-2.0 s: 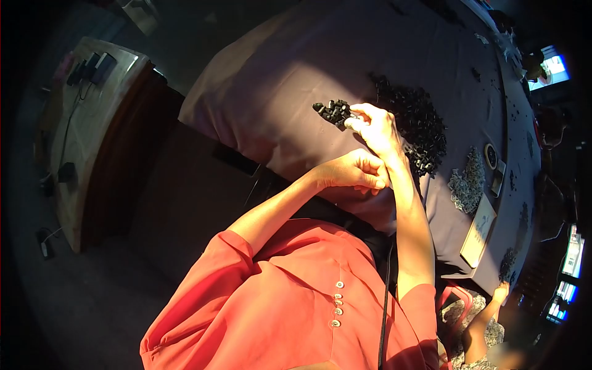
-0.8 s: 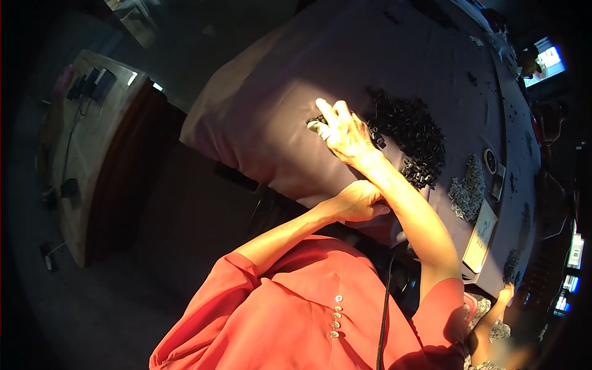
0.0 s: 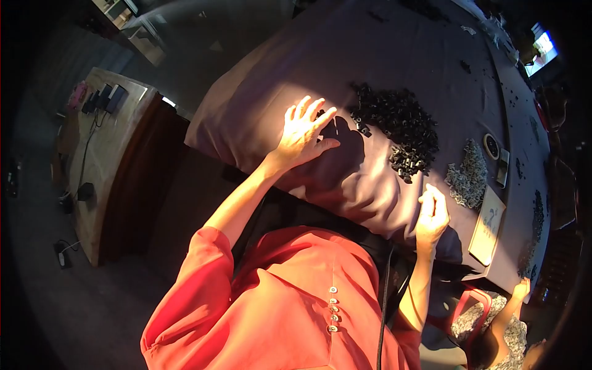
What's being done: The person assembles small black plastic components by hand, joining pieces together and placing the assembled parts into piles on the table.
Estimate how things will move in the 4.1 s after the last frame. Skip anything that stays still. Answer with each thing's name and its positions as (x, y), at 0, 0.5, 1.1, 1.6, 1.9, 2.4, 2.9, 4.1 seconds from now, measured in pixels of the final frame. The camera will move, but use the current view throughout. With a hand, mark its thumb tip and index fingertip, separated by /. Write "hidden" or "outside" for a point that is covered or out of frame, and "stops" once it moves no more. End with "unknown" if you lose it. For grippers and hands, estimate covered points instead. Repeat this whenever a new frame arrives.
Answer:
left hand: (336, 142)/(334, 110) (333, 142)/(330, 124) (321, 135)/(323, 122) (322, 134)/(319, 126) (321, 133)/(318, 126) (317, 131)/(316, 127) (314, 124)/(311, 122) (227, 159)/(228, 160)
right hand: (430, 194)/(430, 185) (426, 205)/(425, 199) (421, 203)/(422, 199) (420, 203)/(420, 200) (420, 203)/(421, 200) (420, 204)/(420, 200) (419, 204)/(419, 200) (416, 200)/(416, 196)

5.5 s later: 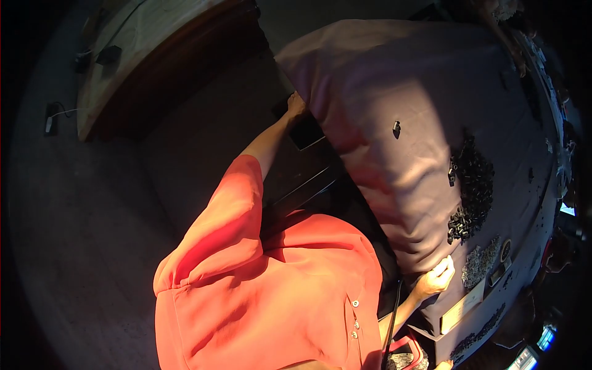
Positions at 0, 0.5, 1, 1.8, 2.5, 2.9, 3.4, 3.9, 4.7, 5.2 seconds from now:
left hand: (309, 95)/(307, 94) (312, 102)/(309, 101) (342, 158)/(328, 155) (314, 139)/(317, 137) (293, 141)/(293, 136) (537, 312)/(545, 298) outside outside/(423, 368) (422, 363)/(430, 363) (428, 363)/(439, 363)

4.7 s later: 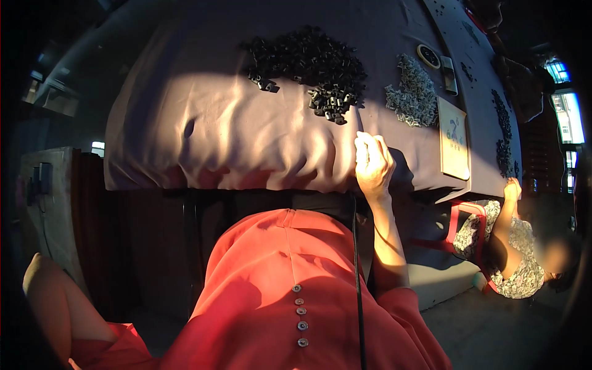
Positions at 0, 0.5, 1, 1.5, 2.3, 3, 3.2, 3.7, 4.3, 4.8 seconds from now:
left hand: (309, 334)/(335, 325) (317, 333)/(348, 321) (160, 15)/outside (248, 97)/(250, 94) (249, 101)/(252, 97) (249, 100)/(251, 96) (249, 102)/(251, 97) (242, 98)/(244, 93) (250, 96)/(251, 90) (269, 93)/(265, 85)
right hand: (361, 141)/(362, 136) (361, 142)/(363, 136) (395, 106)/(396, 98) (393, 112)/(393, 104) (379, 90)/(378, 83) (393, 92)/(393, 90) (395, 92)/(395, 89) (374, 112)/(378, 107) (355, 126)/(352, 120) (353, 127)/(351, 122)

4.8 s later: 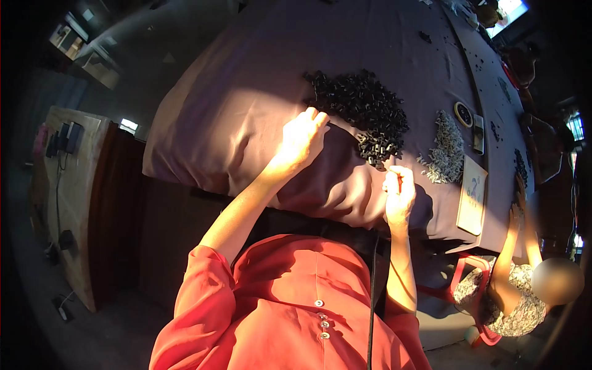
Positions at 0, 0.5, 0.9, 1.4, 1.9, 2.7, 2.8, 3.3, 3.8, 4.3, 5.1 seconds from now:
small metal spring clip: (388, 168) (387, 166) (387, 166) (386, 166) (386, 166) (385, 167) (385, 165) (386, 167) (355, 165) (336, 162) hidden
left hand: (326, 129)/(324, 121) (284, 123)/(317, 106) (394, 343)/(413, 345) (383, 355)/(403, 352) outside (330, 128)/(330, 119) (331, 130)/(330, 120) (327, 128)/(326, 128) (327, 155)/(332, 147) (328, 163)/(330, 154) (320, 160)/(324, 159)
right hand: (391, 175)/(390, 170) (388, 175)/(391, 171) (387, 175)/(390, 172) (388, 174)/(390, 170) (389, 173)/(390, 168) (389, 174)/(390, 169) (389, 175)/(390, 171) (390, 173)/(391, 168) (356, 174)/(360, 167) (338, 168)/(341, 161) (328, 164)/(335, 151)

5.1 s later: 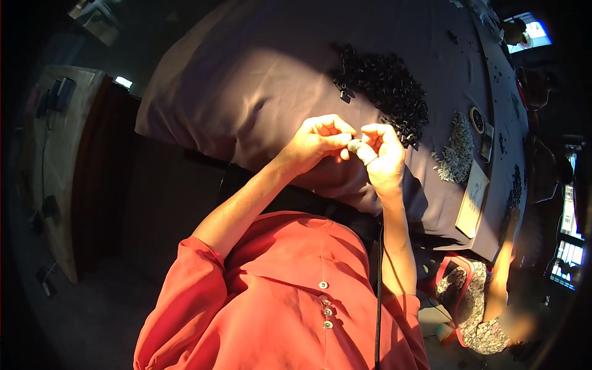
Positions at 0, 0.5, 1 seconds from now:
small black plastic piece: (353, 138) (346, 126) (349, 130)
left hand: (348, 139)/(351, 138) (340, 125)/(345, 121) (342, 127)/(348, 122)
right hand: (353, 144)/(363, 132) (395, 113)/(397, 108) (378, 126)/(376, 118)

